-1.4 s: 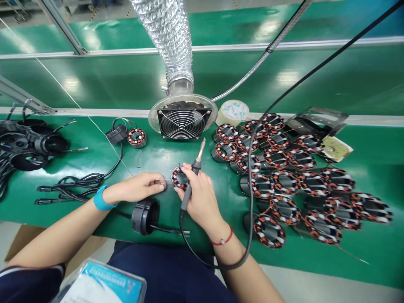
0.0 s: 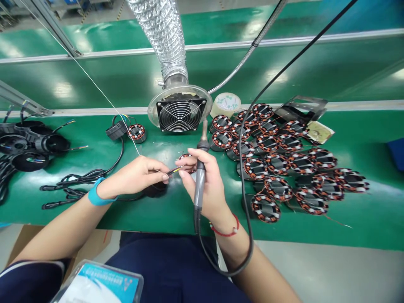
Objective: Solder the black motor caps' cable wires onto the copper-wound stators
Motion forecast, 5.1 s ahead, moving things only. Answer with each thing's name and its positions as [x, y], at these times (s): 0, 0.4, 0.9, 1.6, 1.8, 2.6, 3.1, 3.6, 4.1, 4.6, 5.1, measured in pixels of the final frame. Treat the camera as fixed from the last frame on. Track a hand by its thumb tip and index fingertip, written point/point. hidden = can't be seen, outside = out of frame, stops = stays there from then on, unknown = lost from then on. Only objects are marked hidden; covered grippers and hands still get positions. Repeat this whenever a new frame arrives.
soldering iron: [201, 174] [203, 172] [204, 172] [208, 180] [222, 183] [221, 189] [220, 189] [220, 188] [215, 185] [189, 166] [197, 168]
black motor cap with cable: [155, 188] [155, 187] [154, 182] [152, 177] [153, 177] [154, 176] [154, 176] [154, 176] [154, 176] [152, 177] [155, 183]
left hand: [169, 177]/[169, 182] [172, 162]/[175, 173] [179, 167]/[183, 168] [172, 156]/[171, 159] [174, 156]/[174, 160] [175, 156]/[174, 160] [174, 155]/[174, 159] [175, 154]/[175, 159] [174, 154]/[175, 158] [170, 154]/[173, 155] [176, 158]/[178, 162]
right hand: [181, 174]/[189, 152] [183, 170]/[192, 151] [186, 168]/[194, 154] [191, 171]/[195, 151] [203, 175]/[202, 158] [204, 180]/[209, 172] [202, 180]/[208, 171] [203, 179]/[209, 170] [198, 179]/[205, 160] [178, 162]/[178, 147] [182, 162]/[190, 146]

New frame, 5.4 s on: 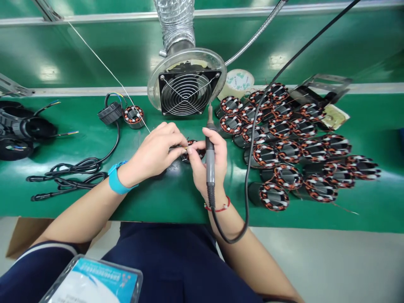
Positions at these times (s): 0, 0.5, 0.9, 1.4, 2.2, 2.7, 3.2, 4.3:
soldering iron: [210, 157] [200, 153] [201, 155] [221, 190] [218, 191] [224, 184] [221, 190] [203, 163]
left hand: [185, 148]/[185, 152] [171, 143]/[173, 147] [172, 145]/[171, 149] [172, 147]/[170, 151] [171, 145]/[171, 151] [172, 144]/[172, 152] [172, 144]/[172, 151] [174, 143]/[173, 147]
right hand: [190, 149]/[200, 130] [184, 148]/[189, 127] [188, 147]/[192, 129] [203, 180]/[208, 170] [200, 180]/[207, 169] [201, 172]/[208, 157] [200, 177]/[205, 166] [187, 157]/[193, 138]

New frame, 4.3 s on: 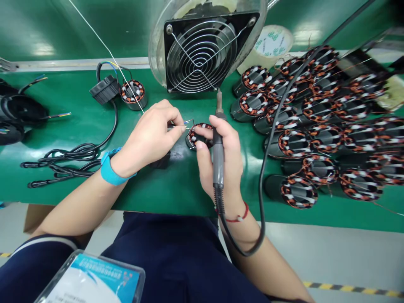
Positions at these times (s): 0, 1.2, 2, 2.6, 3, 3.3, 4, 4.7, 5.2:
soldering iron: [218, 151] [211, 146] [221, 151] [239, 157] [252, 195] stops
left hand: [180, 127]/[179, 132] [177, 125]/[182, 124] [182, 132]/[183, 139] [181, 133]/[181, 139] [183, 134]/[183, 140] [184, 134]/[185, 142] stops
right hand: [197, 144]/[207, 118] [191, 142]/[199, 116] [197, 147]/[205, 117] [217, 145]/[226, 117] [222, 177]/[232, 165] [223, 178]/[232, 166] stops

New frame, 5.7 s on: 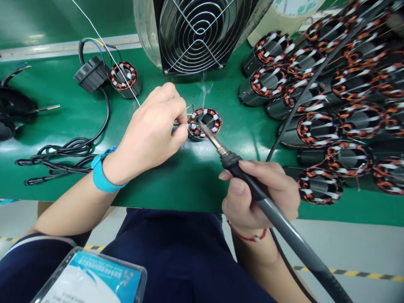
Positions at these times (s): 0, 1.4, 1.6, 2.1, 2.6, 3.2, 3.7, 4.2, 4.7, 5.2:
soldering iron: [262, 198] [220, 131] [211, 127] [227, 135] [235, 136] [225, 145] [235, 144] [233, 143] [211, 154] [242, 146]
copper-wound stator: [205, 124] [198, 122] [196, 125] [201, 149] [207, 148] [202, 144] [206, 145] [206, 145] [200, 145] [207, 143]
black motor cap with cable: hidden [148, 151] [150, 152] [155, 145] [158, 145] [153, 141] [157, 142] [160, 134] [157, 140] hidden
left hand: [181, 124]/[185, 132] [156, 103]/[155, 106] [175, 124]/[168, 140] [212, 120]/[193, 128] [211, 120]/[191, 128] [189, 122]/[179, 125] [197, 127]/[194, 130] [185, 128]/[196, 121] [181, 125]/[185, 129] [201, 141]/[202, 141]
right hand: [223, 178]/[232, 163] [210, 124]/[204, 97] [201, 128]/[193, 105] [212, 127]/[214, 100] [222, 127]/[227, 95] [212, 135]/[212, 108] [222, 130]/[226, 102] [222, 132]/[223, 105] [205, 146]/[195, 125] [226, 137]/[236, 107]

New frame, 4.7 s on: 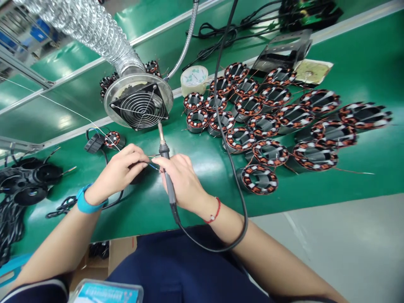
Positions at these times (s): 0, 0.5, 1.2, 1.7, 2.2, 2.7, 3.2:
soldering iron: [168, 175] [182, 166] [185, 167] [181, 172] [183, 168] [183, 156] [184, 143]
copper-wound stator: [162, 171] [167, 168] [138, 166] [111, 160] [112, 159] [117, 157] [114, 162]
black motor cap with cable: [136, 174] hidden hidden hidden hidden [105, 164] [106, 175]
copper-wound stator: [114, 140] [114, 140] [114, 140] [114, 140] [114, 140] [111, 141] [104, 147]
left hand: [146, 162]/[151, 163] [161, 168]/[166, 168] [123, 163]/[129, 165] [111, 151]/[112, 138] [110, 151]/[116, 135] [111, 150]/[115, 145] [107, 157]/[110, 151]
right hand: [163, 171]/[152, 161] [173, 163]/[168, 146] [175, 164]/[170, 149] [172, 168]/[165, 157] [172, 165]/[170, 156] unknown

